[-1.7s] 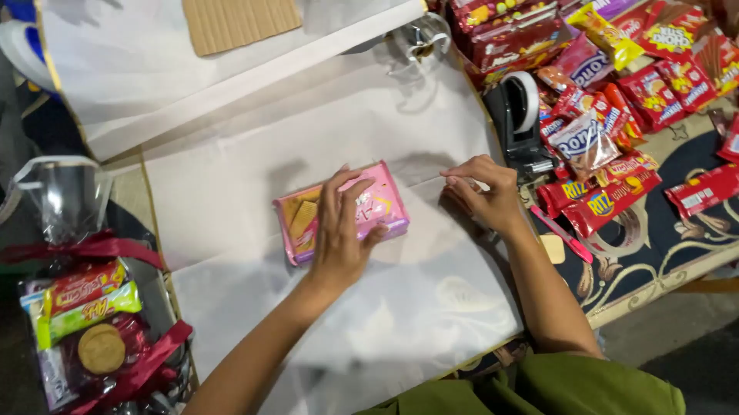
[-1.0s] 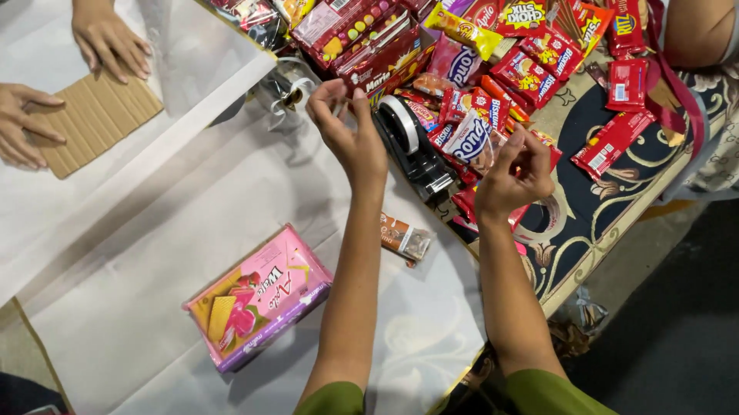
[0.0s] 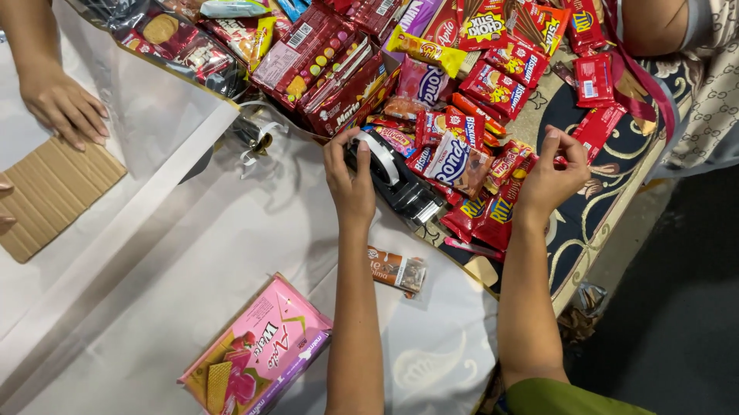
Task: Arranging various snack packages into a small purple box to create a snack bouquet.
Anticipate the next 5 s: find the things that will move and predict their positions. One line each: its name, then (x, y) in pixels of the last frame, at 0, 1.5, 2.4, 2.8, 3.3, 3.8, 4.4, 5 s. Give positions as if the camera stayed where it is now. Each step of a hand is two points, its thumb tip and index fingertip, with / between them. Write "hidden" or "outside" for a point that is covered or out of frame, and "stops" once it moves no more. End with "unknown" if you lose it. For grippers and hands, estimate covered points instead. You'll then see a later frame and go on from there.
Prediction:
purple Matmat snack pack: (417, 16) (417, 16) (417, 16) outside outside outside hidden hidden
left hand: (361, 142)/(358, 130) (358, 141)/(354, 127) (361, 142)/(357, 126) (360, 143)/(357, 128) (343, 140)/(340, 119) (353, 140)/(349, 121) (337, 291)/(315, 232) outside/(73, 409)
right hand: (553, 130)/(550, 124) (412, 47)/(411, 51) (408, 51)/(377, 24) (410, 37)/(381, 31) (406, 7)/(405, 3) outside (349, 110)/(351, 100) (146, 315)/(150, 247)

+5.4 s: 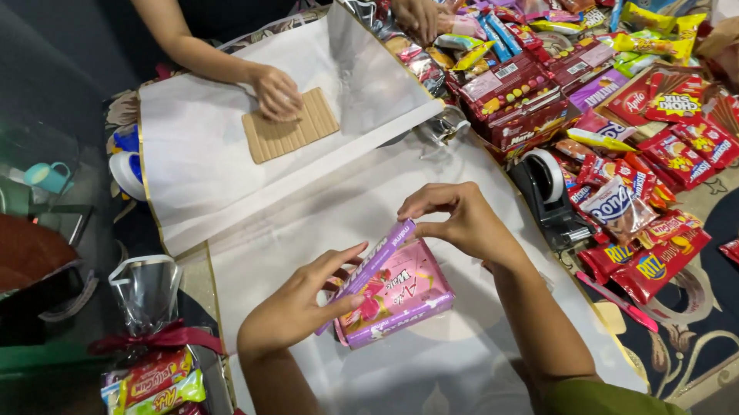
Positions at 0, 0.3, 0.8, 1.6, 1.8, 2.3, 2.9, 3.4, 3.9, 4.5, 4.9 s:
purple Matmat snack pack: (369, 271) (338, 271) (326, 254) (315, 248) (316, 247) (321, 248) (314, 228) (313, 235) (326, 237) (339, 243) (342, 247)
left hand: (363, 295)/(368, 245) (388, 259)/(381, 246) (395, 289)/(378, 232) (384, 288)/(380, 234) (385, 285)/(377, 227) (385, 286)/(376, 231) (376, 256)/(362, 224) (372, 252)/(360, 223) (319, 265)/(331, 253) (322, 269)/(331, 260) (326, 272)/(334, 264)
right hand: (404, 234)/(403, 220) (398, 259)/(382, 244) (394, 275)/(380, 256) (397, 273)/(381, 252) (394, 268)/(385, 243) (396, 273)/(385, 252) (385, 249)/(362, 238) (387, 246)/(367, 237) (412, 231)/(407, 226) (416, 239)/(411, 235) (413, 269)/(390, 238)

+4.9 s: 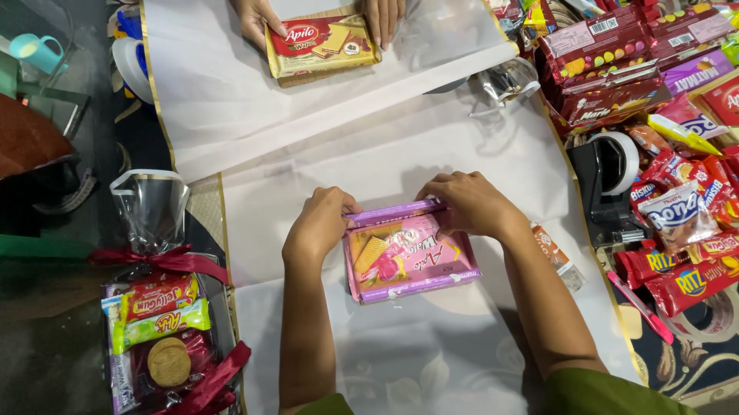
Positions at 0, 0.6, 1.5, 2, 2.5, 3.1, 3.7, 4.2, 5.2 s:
purple Matmat snack pack: (395, 213) (395, 216) (397, 217) (403, 215) (405, 213) (407, 212) (394, 216) (399, 215) (410, 212)
left hand: (349, 225)/(358, 217) (361, 249)/(360, 219) (364, 249)/(365, 218) (394, 241)/(393, 211) (399, 250)/(394, 216) (401, 250)/(401, 212) (355, 243)/(356, 220) (386, 236)/(379, 203) (406, 237)/(398, 216)
right hand: (441, 238)/(423, 200) (441, 234)/(429, 207) (448, 235)/(426, 212) (449, 229)/(424, 212) (446, 232)/(424, 211) (441, 238)/(426, 210) (441, 239)/(423, 210) (440, 240)/(424, 209) (661, 199)/(645, 187)

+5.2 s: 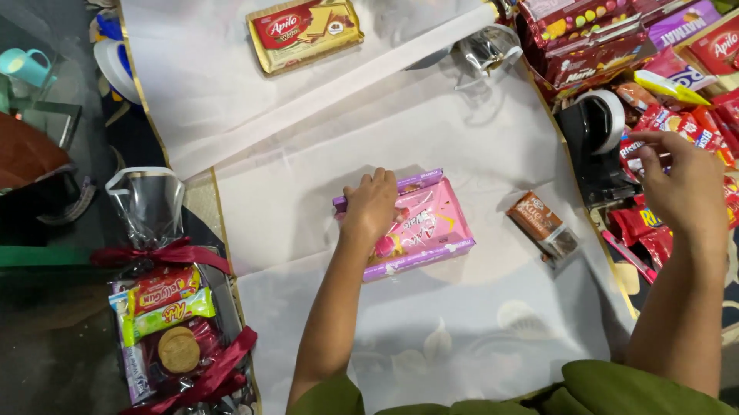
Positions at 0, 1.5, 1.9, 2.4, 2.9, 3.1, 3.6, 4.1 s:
left hand: (399, 212)/(389, 192) (404, 211)/(387, 190) (406, 210)/(388, 191) (398, 217)/(391, 187) (401, 217)/(401, 162) (400, 216)/(401, 159) (398, 212)/(416, 169) (398, 212)/(416, 170)
right hand: (645, 148)/(630, 138) (610, 206)/(607, 210) (642, 213)/(627, 217) (433, 177)/(429, 168) (428, 180)/(455, 131) (427, 181)/(450, 134) (424, 189)/(439, 151) (426, 194)/(447, 159)

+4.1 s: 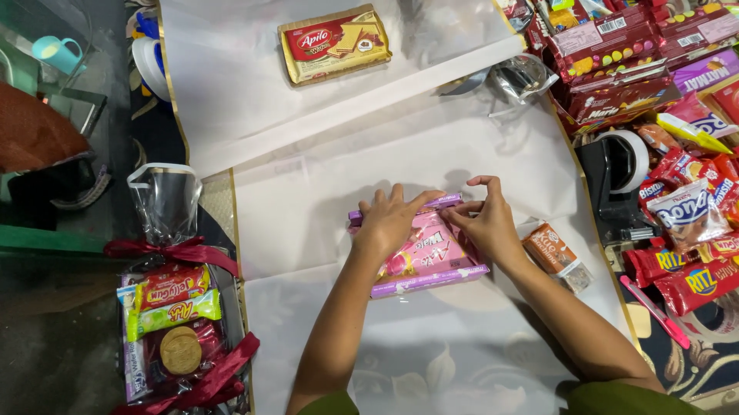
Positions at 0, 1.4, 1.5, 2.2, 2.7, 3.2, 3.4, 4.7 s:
left hand: (414, 233)/(436, 193) (415, 235)/(437, 193) (415, 236)/(429, 192) (413, 239)/(412, 206) (394, 233)/(389, 202) (368, 230)/(371, 211) (373, 224)/(368, 204) (381, 225)/(362, 211)
right hand: (444, 218)/(468, 185) (446, 216)/(447, 192) (445, 215)/(445, 200) (439, 222)/(438, 198) (442, 221)/(443, 203) (440, 222)/(442, 203) (439, 223)/(441, 204) (576, 195)/(571, 175)

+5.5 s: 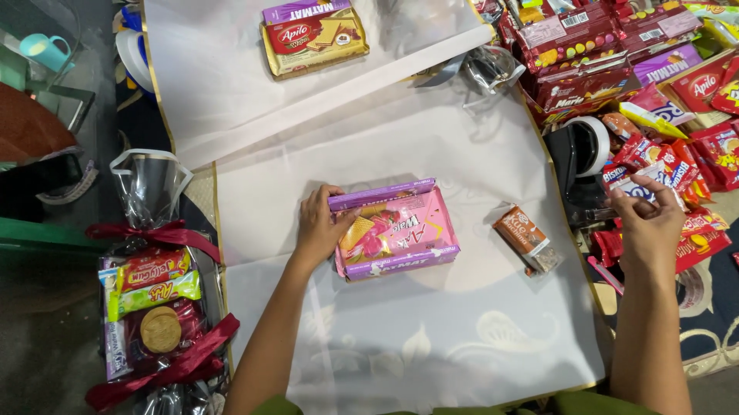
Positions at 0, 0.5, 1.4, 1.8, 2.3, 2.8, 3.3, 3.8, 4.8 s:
left hand: (358, 211)/(340, 198) (358, 210)/(340, 198) (359, 211)/(343, 199) (349, 203)/(344, 199) (346, 200)/(344, 199) (345, 200)/(345, 198) (355, 204)/(346, 199) stops
right hand: (616, 189)/(634, 177) (597, 227)/(598, 227) (423, 214)/(420, 198) (364, 214)/(357, 173) (361, 213)/(362, 173) (361, 216)/(360, 182) (363, 220)/(355, 186) (365, 227)/(356, 194) (366, 225)/(360, 202)

